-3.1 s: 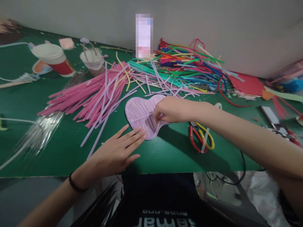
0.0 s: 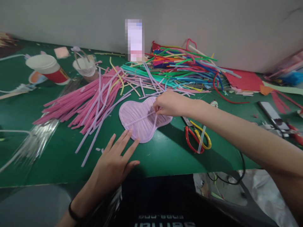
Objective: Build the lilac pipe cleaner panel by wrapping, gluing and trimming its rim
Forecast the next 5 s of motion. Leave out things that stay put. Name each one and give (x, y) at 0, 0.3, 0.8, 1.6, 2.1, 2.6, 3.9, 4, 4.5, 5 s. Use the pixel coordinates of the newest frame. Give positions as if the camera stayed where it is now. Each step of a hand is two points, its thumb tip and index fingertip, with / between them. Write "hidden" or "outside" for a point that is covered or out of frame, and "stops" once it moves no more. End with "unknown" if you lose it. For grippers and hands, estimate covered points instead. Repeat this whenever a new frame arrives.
pink hot glue gun: (214, 105) (214, 105) (214, 105) (214, 105) (214, 105) (214, 105) (187, 102) (187, 103) (182, 110) (178, 112)
left hand: (140, 161)/(140, 140) (143, 145)/(145, 141) (146, 142)/(146, 143) (161, 163)/(154, 136) (151, 126)/(156, 121) (153, 127)/(157, 121) (154, 132)/(158, 118) stops
right hand: (159, 112)/(157, 113) (156, 113)/(156, 114) (156, 113)/(154, 114) (155, 113)/(154, 112) (154, 112)/(149, 103) (197, 102)/(197, 98) (184, 113)/(190, 121) (182, 116)/(190, 122) (181, 121)/(183, 121) (179, 122)/(184, 122)

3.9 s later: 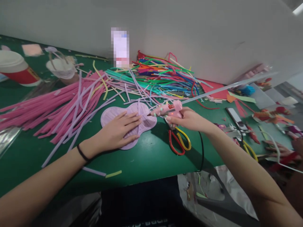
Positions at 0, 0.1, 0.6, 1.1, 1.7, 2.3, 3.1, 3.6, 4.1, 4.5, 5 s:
pink hot glue gun: (169, 108) (168, 109) (165, 116) (162, 117) (165, 116) (168, 113) (168, 107) (166, 105) (165, 104) (163, 102) (163, 102)
right hand: (165, 118)/(172, 126) (164, 121)/(172, 126) (163, 126)/(166, 125) (163, 127)/(167, 126) (167, 125)/(172, 125) (171, 122)/(179, 121) (171, 116)/(166, 114) (169, 113)/(168, 113) (167, 112)/(163, 110) stops

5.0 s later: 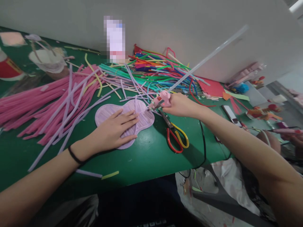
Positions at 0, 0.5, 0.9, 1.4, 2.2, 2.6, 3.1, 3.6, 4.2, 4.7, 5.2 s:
pink hot glue gun: (161, 100) (164, 101) (166, 105) (167, 105) (167, 103) (167, 104) (166, 106) (165, 106) (191, 111) (195, 121) (195, 122)
right hand: (164, 109)/(163, 109) (167, 110)/(161, 108) (169, 114)/(161, 112) (169, 113)/(163, 112) (167, 113)/(171, 111) (169, 114)/(168, 112) (170, 116)/(172, 116) (170, 115)/(172, 116) (195, 116)/(194, 111) (194, 124)/(195, 121) (142, 113)/(138, 109)

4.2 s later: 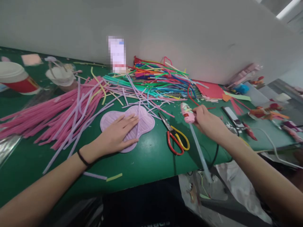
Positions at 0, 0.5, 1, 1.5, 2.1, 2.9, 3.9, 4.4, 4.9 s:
lilac pipe cleaner panel: (128, 127) (128, 126) (125, 131) (121, 130) stops
pink hot glue gun: (188, 114) (194, 123) (190, 124) stops
left hand: (138, 141)/(140, 121) (140, 145)/(138, 119) (119, 152)/(133, 127) (116, 163)/(118, 148) (122, 162)/(121, 146) (124, 161)/(121, 145) (130, 163)/(129, 151) stops
right hand: (194, 119)/(193, 114) (194, 126)/(195, 123) (143, 118)/(139, 115) (144, 125)/(142, 123) (145, 131)/(143, 130) (147, 138)/(147, 140) (149, 141)/(146, 142) (147, 138)/(146, 142) (150, 140)/(146, 143)

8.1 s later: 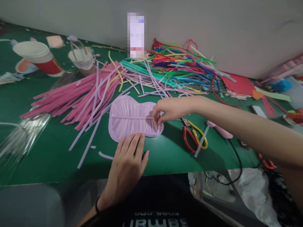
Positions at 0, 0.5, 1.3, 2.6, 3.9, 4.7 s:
left hand: (145, 151)/(145, 136) (148, 150)/(146, 134) (156, 151)/(150, 133) (165, 152)/(160, 133) stops
right hand: (159, 124)/(157, 128) (159, 124)/(157, 128) (165, 119)/(162, 120) (163, 120)/(160, 123) (162, 117)/(158, 116) (160, 118)/(157, 117)

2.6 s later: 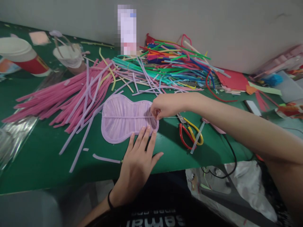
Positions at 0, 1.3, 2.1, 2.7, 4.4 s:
lilac pipe cleaner panel: (129, 118) (129, 118) (129, 118) (129, 118) (167, 100)
left hand: (161, 151)/(156, 132) (163, 149)/(157, 131) (161, 149)/(157, 131) (161, 150)/(159, 136) (168, 43)/(160, 51)
right hand: (158, 119)/(156, 121) (157, 116)/(153, 114) (155, 116)/(152, 115) (154, 117)/(154, 115) (185, 99)/(172, 108)

